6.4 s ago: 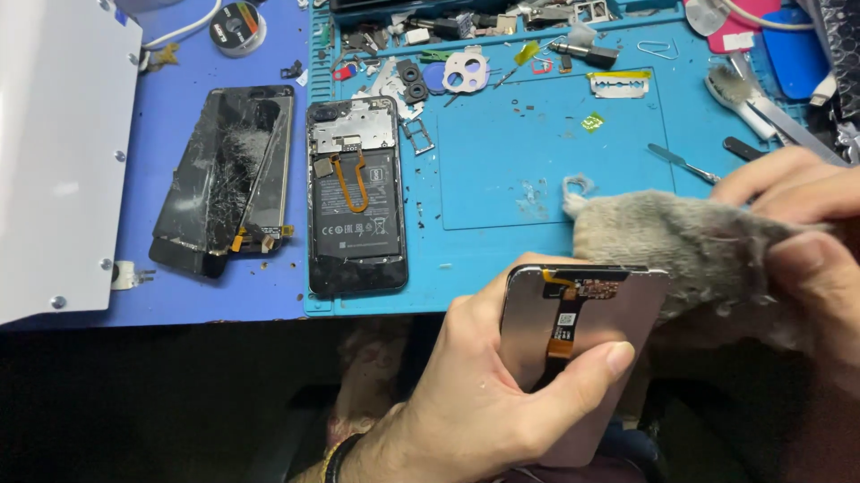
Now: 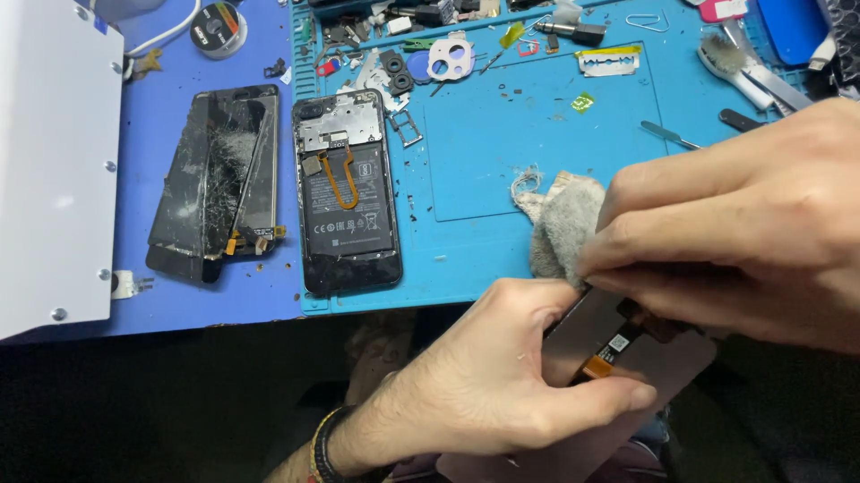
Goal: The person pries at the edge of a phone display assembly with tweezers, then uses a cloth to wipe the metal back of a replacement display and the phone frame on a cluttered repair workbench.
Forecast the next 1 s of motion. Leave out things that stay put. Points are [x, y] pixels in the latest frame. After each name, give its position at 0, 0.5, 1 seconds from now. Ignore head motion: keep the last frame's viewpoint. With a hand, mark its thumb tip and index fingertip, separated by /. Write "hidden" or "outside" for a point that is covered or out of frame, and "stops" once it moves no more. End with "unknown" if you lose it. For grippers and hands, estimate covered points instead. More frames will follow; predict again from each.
silver-backed phone display with flex cable: [598, 396] [601, 376] [578, 356]
left hand: [645, 388]/[600, 365] [637, 356]/[601, 353] [629, 333]/[628, 284]

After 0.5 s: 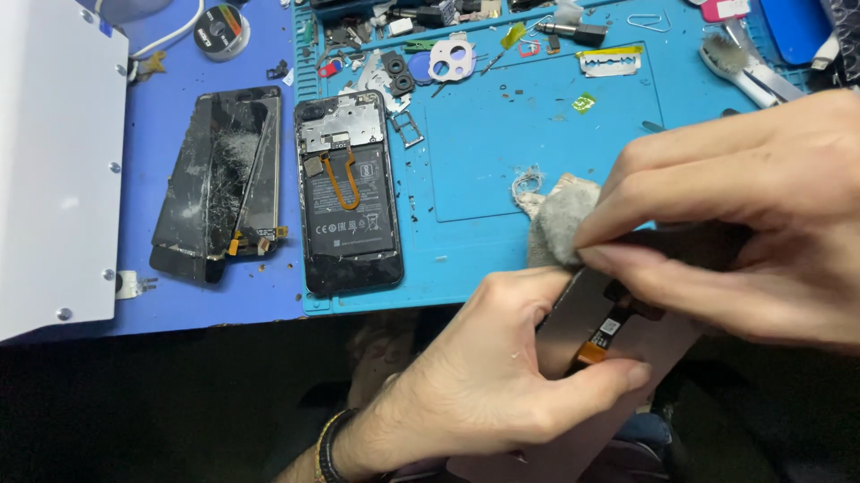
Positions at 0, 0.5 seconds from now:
silver-backed phone display with flex cable: [598, 376] [575, 356]
left hand: [634, 356]/[598, 353] [625, 333]/[625, 283]

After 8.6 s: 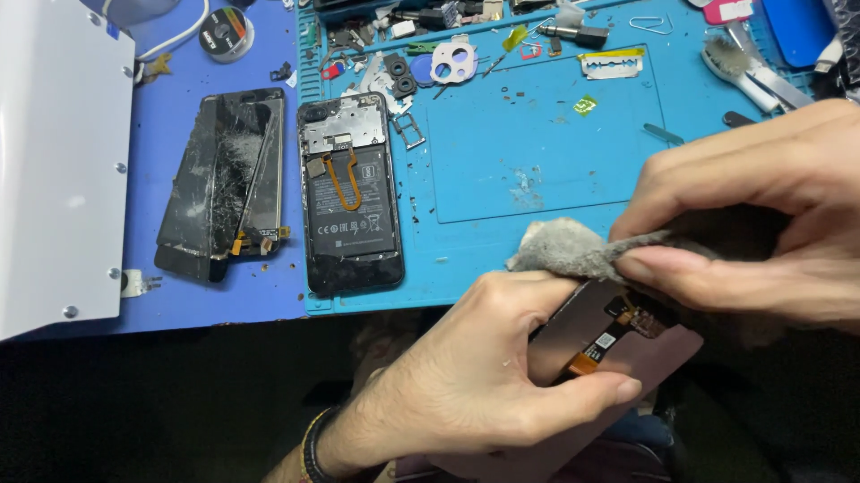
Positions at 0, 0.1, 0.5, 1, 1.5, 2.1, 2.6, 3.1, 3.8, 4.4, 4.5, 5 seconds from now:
silver-backed phone display with flex cable: [580, 392] [584, 390] [543, 359] [545, 351] [477, 289] [510, 288] [501, 291] [501, 291] [472, 261] [449, 249] [404, 229] [364, 217]
gray cleaning cloth: hidden hidden [646, 234] [638, 223] [641, 256] [609, 210] [588, 195] [584, 192] [601, 268] [564, 235] [544, 276] [524, 293]
left hand: [633, 386]/[601, 347] [631, 381]/[599, 344] [602, 339]/[591, 296] [594, 321]/[586, 280] [531, 256]/[512, 216] [552, 249]/[531, 209] [543, 247]/[524, 208] [545, 252]/[524, 216] [507, 224]/[485, 200] [470, 197]/[442, 177] [430, 176]/[395, 143] [349, 151]/[315, 119]

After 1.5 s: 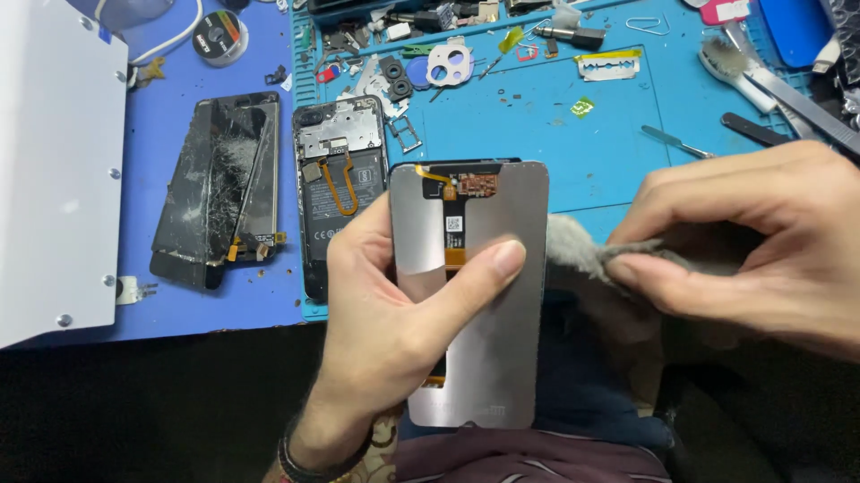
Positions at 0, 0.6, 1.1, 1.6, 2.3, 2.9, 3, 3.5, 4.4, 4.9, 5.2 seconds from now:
silver-backed phone display with flex cable: [473, 293] [506, 291] [497, 294] [497, 294] [467, 264] [445, 252] [398, 232] [358, 220] [455, 203] [601, 265] [432, 149]
gray cleaning cloth: [638, 258] [605, 212] [584, 197] [581, 194] [598, 270] [560, 237] [541, 279] [521, 295] [642, 281] [631, 134] [623, 216]
left hand: [527, 259]/[508, 218] [548, 252]/[527, 211] [539, 250]/[519, 210] [541, 255]/[520, 218] [503, 226]/[480, 202] [465, 200]/[437, 179] [425, 178]/[389, 145] [341, 154]/[307, 121] [386, 187]/[357, 149] [583, 319]/[580, 227] [443, 161]/[418, 122]
right hand: [617, 240]/[628, 258] [604, 160]/[610, 175] [584, 172]/[594, 182] [582, 169]/[591, 180] [562, 257]/[576, 270] [538, 260]/[555, 275] [531, 291]/[549, 304] [514, 353]/[527, 355] [628, 234]/[639, 214] [633, 122]/[650, 109] [658, 167]/[659, 159]

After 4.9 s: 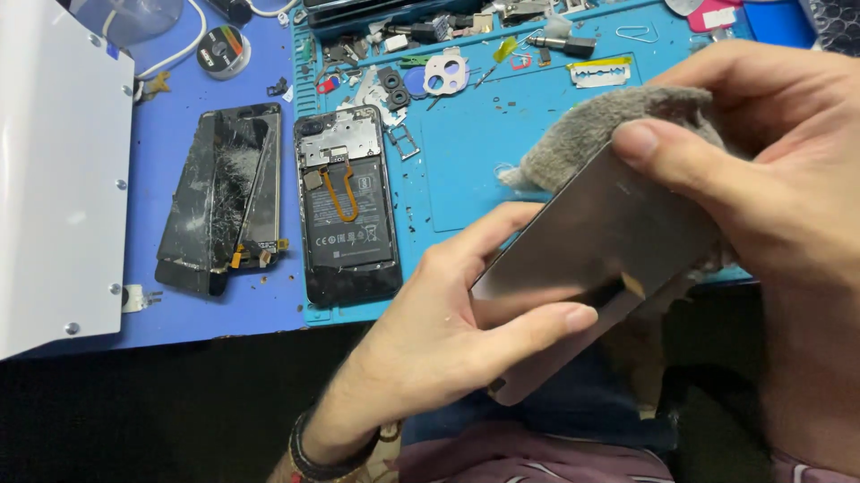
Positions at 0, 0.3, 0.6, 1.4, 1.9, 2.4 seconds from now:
silver-backed phone display with flex cable: [598, 262] [431, 152] [420, 145] [405, 147] [525, 202] [464, 158]
gray cleaning cloth: [625, 134] [619, 214] [584, 254] [577, 247] [636, 175] [581, 229]
left hand: [581, 313]/[576, 225] [442, 162]/[418, 126] [444, 152]/[392, 101] [453, 165]/[378, 127] [569, 234]/[506, 192] [482, 185]/[451, 138]
right hand: [626, 122]/[642, 109] [652, 165]/[653, 158] [571, 245]/[573, 237] [564, 259]/[571, 246] [611, 110]/[636, 125] [563, 271]/[553, 266]

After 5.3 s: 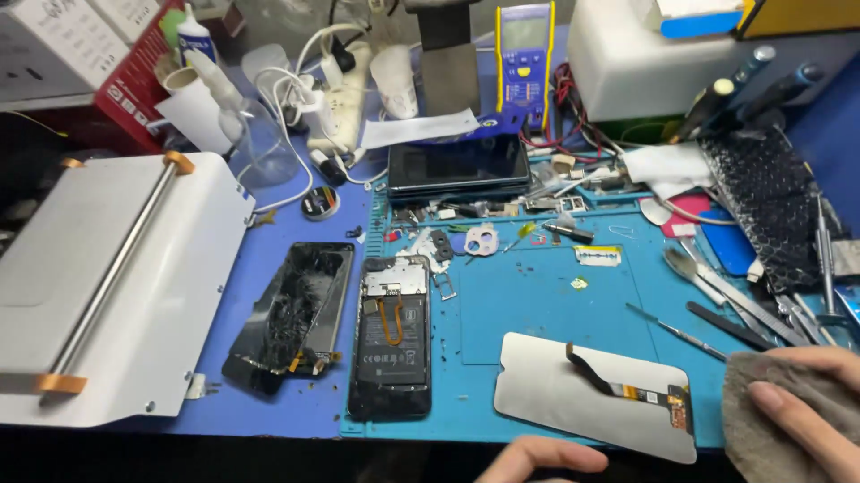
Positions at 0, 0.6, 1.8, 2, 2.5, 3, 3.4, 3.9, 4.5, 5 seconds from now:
silver-backed phone display with flex cable: [594, 397] [594, 397] [589, 374] [588, 371] [588, 380] stops
gray cleaning cloth: [786, 416] [759, 400] [748, 398] stops
left hand: [588, 457]/[584, 395] [599, 440]/[556, 305] [593, 415]/[568, 316] [594, 406]/[562, 307] [601, 421]/[560, 319] [589, 412]/[555, 311] [592, 415]/[556, 313] [589, 413]/[556, 313] [595, 417]/[555, 316] [598, 423]/[556, 318]
right hand: [753, 382]/[753, 356] [721, 373]/[724, 352] [720, 381]/[725, 357] stops

